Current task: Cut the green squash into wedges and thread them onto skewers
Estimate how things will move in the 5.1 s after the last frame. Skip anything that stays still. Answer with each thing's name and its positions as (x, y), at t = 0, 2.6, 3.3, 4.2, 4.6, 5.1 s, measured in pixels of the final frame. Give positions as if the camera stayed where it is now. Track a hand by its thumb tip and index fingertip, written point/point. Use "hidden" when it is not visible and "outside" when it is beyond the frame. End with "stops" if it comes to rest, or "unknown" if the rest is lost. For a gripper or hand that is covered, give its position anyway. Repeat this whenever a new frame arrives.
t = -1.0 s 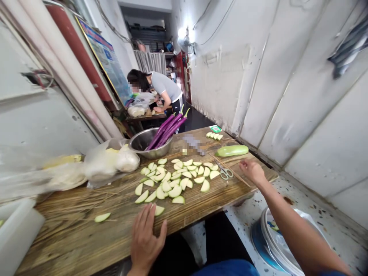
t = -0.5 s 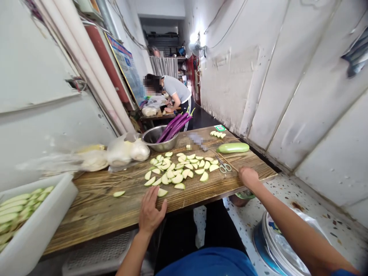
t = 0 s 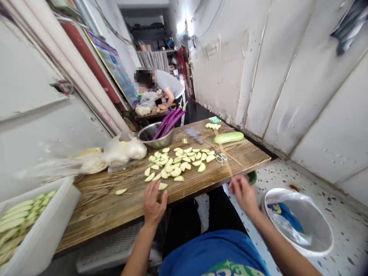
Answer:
bamboo skewer: (228, 169) (168, 213) (229, 179) (215, 180) (211, 179) (209, 190)
green squash wedge: (202, 167) (202, 167) (202, 167) (198, 167) (193, 163) (194, 173)
left hand: (169, 193)/(163, 181) (157, 201)/(176, 191) (208, 175)/(206, 166) (200, 170)/(197, 169) (194, 163)/(191, 165) (191, 171)/(192, 171)
right hand: (235, 181)/(232, 182) (197, 221)/(204, 228) (232, 193)/(229, 187) (217, 187)/(213, 187) (215, 187)/(211, 185) (215, 197)/(211, 194)

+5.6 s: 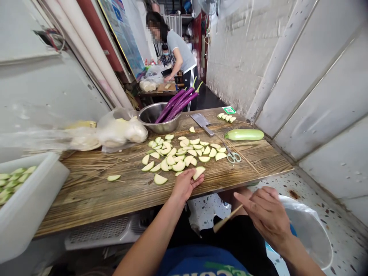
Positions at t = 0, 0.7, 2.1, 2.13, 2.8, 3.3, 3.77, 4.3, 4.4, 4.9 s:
bamboo skewer: (231, 215) (221, 192) (218, 198) (218, 199) (220, 202) (227, 215) stops
green squash wedge: (198, 172) (198, 172) (200, 174) (200, 174) (203, 176) (205, 173) (204, 174) (205, 174) stops
left hand: (196, 170)/(197, 170) (195, 169)/(196, 168) (198, 170)/(199, 170) (198, 170)/(199, 170) (202, 171)/(202, 171) (202, 169)/(203, 168) (203, 168)/(203, 169) (204, 168)/(204, 169) stops
right hand: (245, 205)/(233, 195) (230, 200)/(222, 204) (226, 210)/(218, 199) (226, 211)/(218, 200) (227, 212)/(219, 202) (219, 198)/(212, 194) stops

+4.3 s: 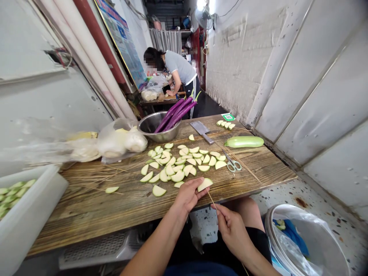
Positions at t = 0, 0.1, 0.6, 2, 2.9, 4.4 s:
bamboo skewer: (227, 229) (227, 229) (227, 230) (225, 233) (222, 232) (239, 212)
green squash wedge: (205, 184) (205, 185) (207, 186) (207, 187) (208, 190) (233, 193)
left hand: (203, 178)/(203, 179) (204, 179)/(203, 180) (205, 181)/(205, 181) (205, 183)/(205, 183) (204, 185)/(205, 186) (207, 174)/(212, 168)
right hand: (217, 211)/(209, 204) (217, 211)/(209, 204) (218, 210)/(210, 204) (216, 210)/(208, 203) (212, 205)/(205, 203) (235, 201)/(229, 204)

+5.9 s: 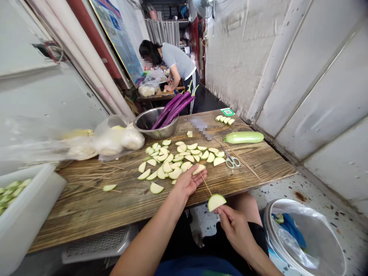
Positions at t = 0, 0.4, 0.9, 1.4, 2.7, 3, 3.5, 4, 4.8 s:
bamboo skewer: (223, 215) (223, 215) (223, 216) (223, 218) (220, 223) (218, 223) (216, 222) (216, 220) (213, 198)
green squash wedge: (216, 202) (216, 202) (216, 203) (217, 203) (213, 200) (212, 200) (210, 199) (210, 197) (209, 182)
green squash wedge: (199, 169) (199, 170) (199, 170) (201, 172) (202, 173) (202, 174) (202, 174) (203, 174) (206, 174)
right hand: (219, 211)/(213, 213) (219, 211)/(213, 213) (218, 212)/(212, 214) (219, 212)/(214, 215) (213, 206)/(209, 212) (212, 207)/(208, 213) (210, 205)/(206, 210) (211, 203)/(206, 209) (211, 188)/(206, 192)

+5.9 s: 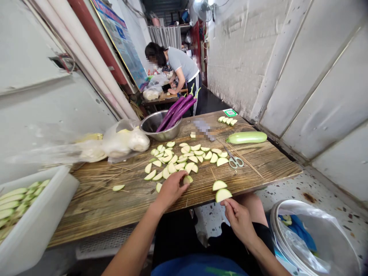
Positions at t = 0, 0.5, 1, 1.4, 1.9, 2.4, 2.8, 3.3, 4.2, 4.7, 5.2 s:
bamboo skewer: (227, 204) (223, 211) (221, 214) (222, 214) (222, 214) (222, 214) (222, 214) (220, 213) (216, 215) stops
green squash wedge: (223, 195) (219, 202) (217, 206) (217, 206) (217, 206) (218, 205) (218, 205) (216, 203) (212, 204) stops
green squash wedge: (219, 186) (214, 192) (212, 196) (211, 196) (211, 195) (212, 195) (212, 195) (211, 192) stops
green squash wedge: (188, 179) (197, 175) (197, 174) (198, 175) (199, 175) (200, 174) (201, 176) (202, 175) (202, 174) (203, 176) (205, 177)
left hand: (187, 184)/(189, 177) (200, 172)/(199, 172) (198, 170)/(197, 174) (199, 170)/(196, 174) (199, 170)/(197, 175) (200, 171)/(198, 176) (202, 172)/(198, 179) (203, 171)/(202, 177) (200, 171)/(202, 171) (201, 172)/(203, 173) (202, 174)/(205, 174)
right hand: (225, 204)/(221, 206) (222, 211)/(217, 213) (221, 215)/(216, 218) (221, 214)/(215, 217) (221, 214)/(216, 218) (221, 214)/(216, 218) (221, 213)/(216, 219) (219, 211)/(213, 215) (215, 214)/(209, 215) (214, 214)/(209, 219) (215, 213)/(210, 218)

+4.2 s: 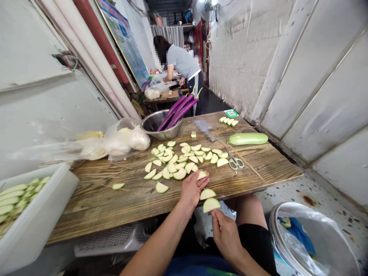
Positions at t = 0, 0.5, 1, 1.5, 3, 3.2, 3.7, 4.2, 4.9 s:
bamboo skewer: (215, 216) (215, 217) (215, 217) (215, 217) (223, 206) (221, 207) (218, 208) (219, 208) (221, 211)
green squash wedge: (211, 205) (211, 205) (212, 205) (212, 205) (219, 196) (217, 195) (213, 192) (215, 193) (217, 196)
green squash wedge: (208, 194) (208, 194) (208, 194) (209, 194) (215, 186) (212, 184) (207, 182) (209, 182) (210, 182)
green squash wedge: (202, 175) (203, 176) (205, 177) (207, 179) (211, 179) (208, 176) (203, 174) stops
left hand: (200, 171)/(202, 172) (201, 173)/(203, 173) (202, 174)/(205, 174) (205, 175)/(206, 175) (191, 181)/(188, 171) (212, 190)/(216, 189) (212, 185)/(214, 187) (214, 187)/(217, 191) (216, 190)/(220, 196)
right hand: (214, 214)/(208, 216) (214, 215)/(208, 220) (214, 213)/(209, 218) (214, 213)/(209, 218) (222, 204)/(217, 203) (218, 204)/(214, 203) (216, 208)/(210, 206) (219, 209)/(211, 207) (219, 208)/(213, 204)

